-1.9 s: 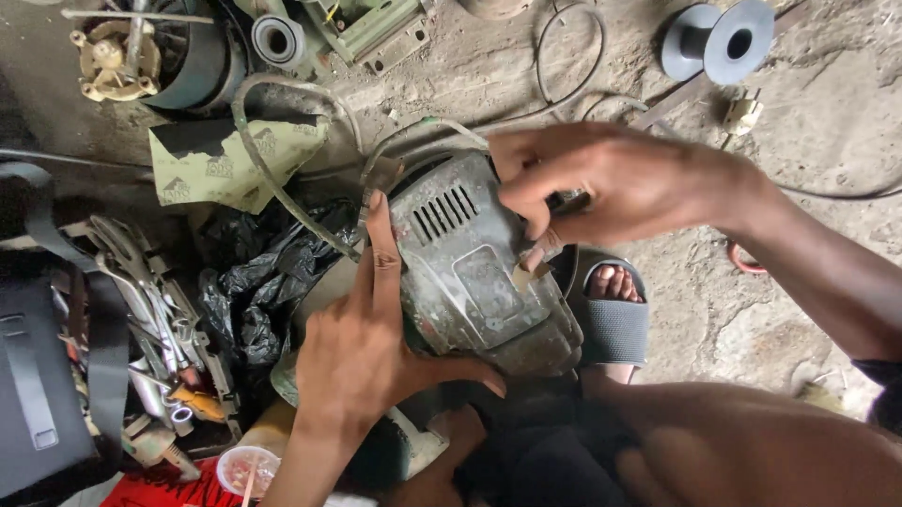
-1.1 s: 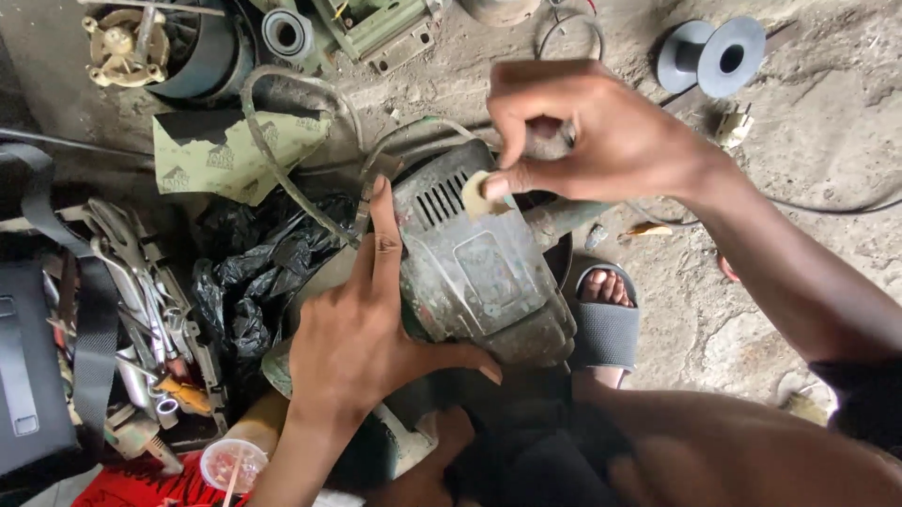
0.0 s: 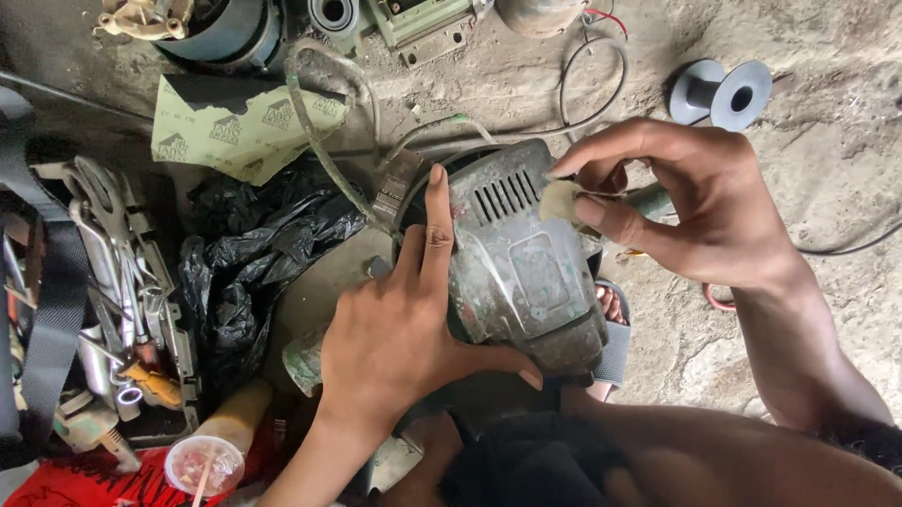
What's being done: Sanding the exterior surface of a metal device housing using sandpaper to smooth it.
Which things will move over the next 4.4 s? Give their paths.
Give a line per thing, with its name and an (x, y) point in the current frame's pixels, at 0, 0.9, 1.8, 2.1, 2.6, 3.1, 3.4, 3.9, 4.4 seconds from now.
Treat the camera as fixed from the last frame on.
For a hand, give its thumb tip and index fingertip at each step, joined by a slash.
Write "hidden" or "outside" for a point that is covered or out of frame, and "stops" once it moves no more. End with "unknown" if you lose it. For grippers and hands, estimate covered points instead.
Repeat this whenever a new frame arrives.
small piece of sandpaper: (560, 201) (506, 270) (501, 263) (504, 263) hidden hidden hidden hidden hidden
left hand: (548, 373)/(430, 168) (556, 374)/(431, 166) (552, 369)/(427, 170) (556, 370)/(430, 170) (556, 365)/(434, 166) (561, 373)/(434, 172) (546, 338)/(426, 176) (552, 375)/(433, 171) (545, 371)/(438, 169)
right hand: (588, 222)/(575, 169) (496, 277)/(544, 266) (496, 258)/(542, 245) (497, 278)/(549, 262) (503, 253)/(541, 240) (509, 262)/(525, 256) (533, 261)/(531, 305) (522, 275)/(540, 313) (533, 311)/(542, 321)

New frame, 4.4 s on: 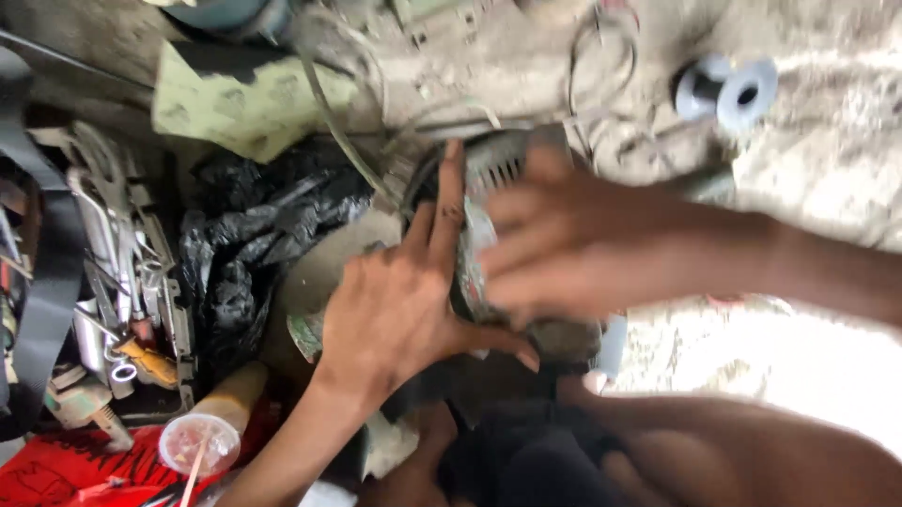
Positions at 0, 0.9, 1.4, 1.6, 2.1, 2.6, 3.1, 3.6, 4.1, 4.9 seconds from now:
small piece of sandpaper: hidden (560, 154) hidden hidden hidden hidden hidden hidden hidden (457, 232)
grey-green metal device housing with vents: (521, 251) (515, 243) (557, 244) (560, 247) (549, 252) (566, 258) (566, 263) (541, 254) stops
left hand: (542, 355)/(444, 147) (522, 229)/(420, 120) (532, 224)/(449, 113) (486, 171)/(454, 125) (490, 204)/(454, 130) (497, 206)/(470, 132) (496, 202)/(473, 144) (472, 280)/(444, 186) (496, 319)/(442, 235) (428, 256)/(438, 255)
right hand: (533, 292)/(544, 301) (561, 158)/(590, 139) (573, 241)/(579, 221) (562, 246)/(557, 223) (548, 225)/(539, 195) (545, 213)/(541, 186) (547, 213)/(544, 183) (508, 236)/(514, 208) (516, 267)/(529, 243) (482, 292)/(470, 290)

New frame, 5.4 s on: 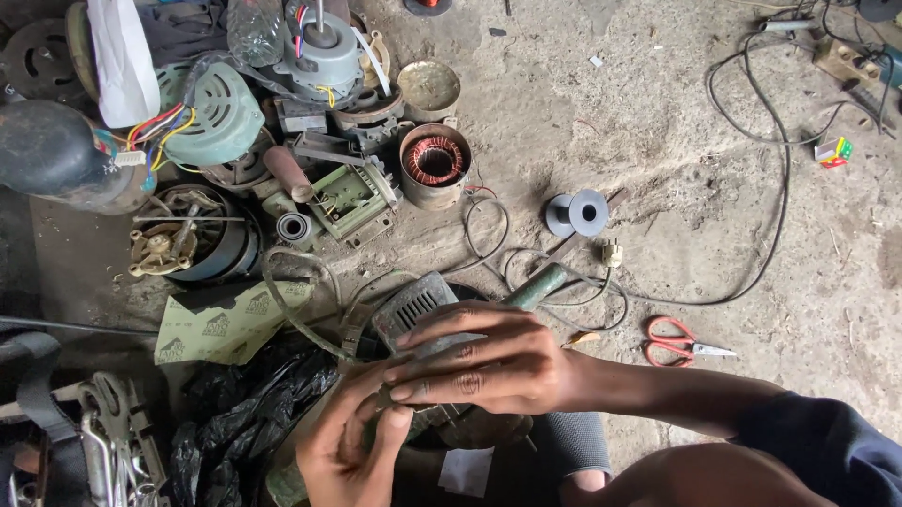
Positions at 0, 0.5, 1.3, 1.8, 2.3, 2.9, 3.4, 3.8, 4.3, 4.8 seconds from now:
small piece of sandpaper: (386, 397) (384, 398) (404, 296) (410, 351) (433, 363) (428, 345) (421, 337) (414, 329) (404, 319) (428, 284)
grey-green metal device housing with vents: (440, 366) (440, 366) (440, 366) (411, 363) (406, 363) (405, 360) (423, 365) (417, 362) (404, 366) (408, 347)
left hand: (410, 405)/(405, 371) (391, 400)/(375, 372) (428, 438)/(335, 373) (441, 425)/(333, 391) (435, 431)/(316, 369) (424, 431)/(315, 367) (440, 436)/(332, 370) (435, 430)/(316, 368) (425, 432)/(317, 366) (413, 430)/(322, 384)
right hand: (435, 391)/(404, 392) (406, 403)/(392, 394) (431, 306)/(406, 293) (452, 359)/(416, 353) (444, 353)/(422, 354) (443, 354)/(429, 354) (494, 425)/(453, 369) (488, 440)/(446, 352) (433, 409)/(408, 306) (445, 391)/(428, 285)

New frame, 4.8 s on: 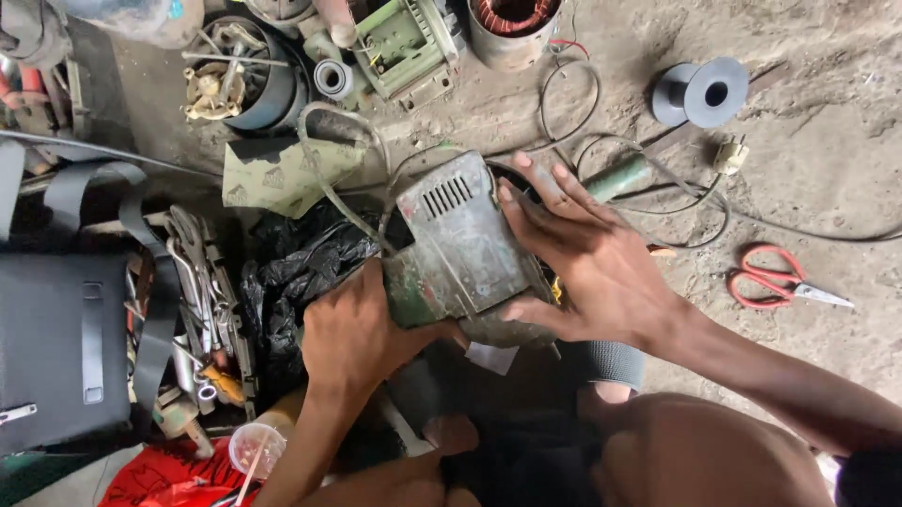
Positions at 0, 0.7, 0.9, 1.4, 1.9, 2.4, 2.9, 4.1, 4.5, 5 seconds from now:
small piece of sandpaper: (502, 190) (443, 170) (437, 195) (392, 197) (413, 202) (442, 259) (456, 241) hidden hidden (469, 254)
left hand: (463, 332)/(380, 269) (470, 337)/(381, 286) (465, 325)/(378, 264) (476, 331)/(379, 277) (479, 330)/(377, 279) (477, 323)/(383, 286) (491, 339)/(390, 274) (476, 324)/(382, 232) stops
right hand: (496, 313)/(501, 192) (450, 295)/(448, 162) (462, 343)/(450, 188) (416, 318)/(405, 189) (454, 316)/(420, 197) (484, 369)/(446, 261) (500, 325)/(466, 237) (502, 327)/(454, 264) (534, 369)/(487, 303) (502, 336)/(462, 258)

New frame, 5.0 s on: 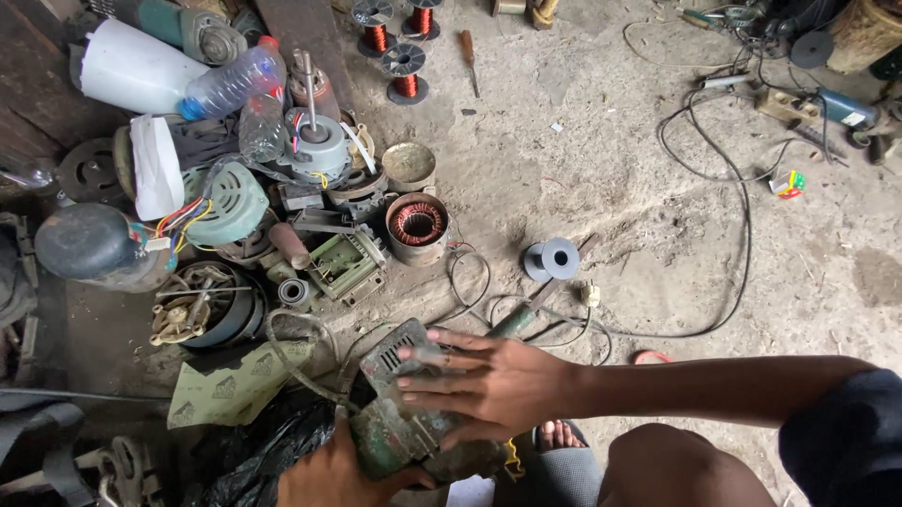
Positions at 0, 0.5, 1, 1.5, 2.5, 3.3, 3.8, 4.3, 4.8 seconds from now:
small piece of sandpaper: (409, 392) (417, 395) (425, 399) (417, 382) (428, 374) (433, 374) hidden hidden hidden
left hand: (434, 483)/(335, 411) (442, 476)/(337, 409) (433, 474)/(331, 416) (432, 472)/(331, 426) (439, 475)/(343, 449) (450, 474)/(338, 412) (448, 486)/(342, 404) (439, 491)/(346, 402) (433, 496)/(357, 395)
right hand: (451, 453)/(404, 398) (482, 455)/(431, 420) (483, 477)/(430, 416) (462, 418)/(415, 387) (476, 403)/(433, 379) (484, 429)/(438, 387) (495, 460)/(442, 416) (501, 477)/(447, 425) (494, 490)/(442, 442)

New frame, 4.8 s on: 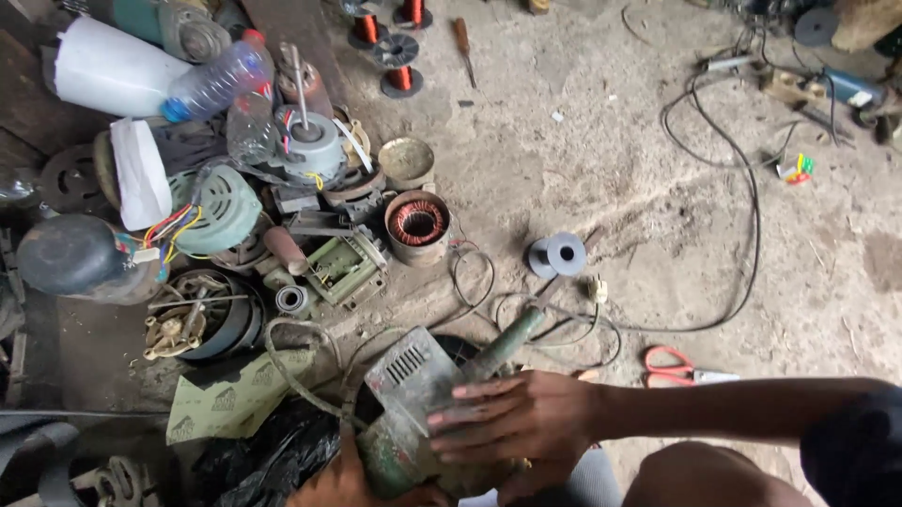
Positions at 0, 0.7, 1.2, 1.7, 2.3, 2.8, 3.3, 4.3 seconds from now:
small piece of sandpaper: hidden hidden hidden hidden (425, 412) (430, 397) (424, 399) (407, 403)
left hand: outside/(353, 408) (438, 496)/(351, 415) (434, 499)/(341, 405) (437, 505)/(346, 407) (441, 503)/(346, 440) (448, 504)/(342, 427) (435, 489)/(342, 460) (404, 429)/(382, 393)
right hand: (500, 501)/(444, 455) (488, 490)/(429, 431) outside/(440, 443) (506, 455)/(455, 386) (478, 468)/(434, 417) (460, 435)/(428, 404) (447, 399)/(436, 383) (432, 389)/(421, 385)

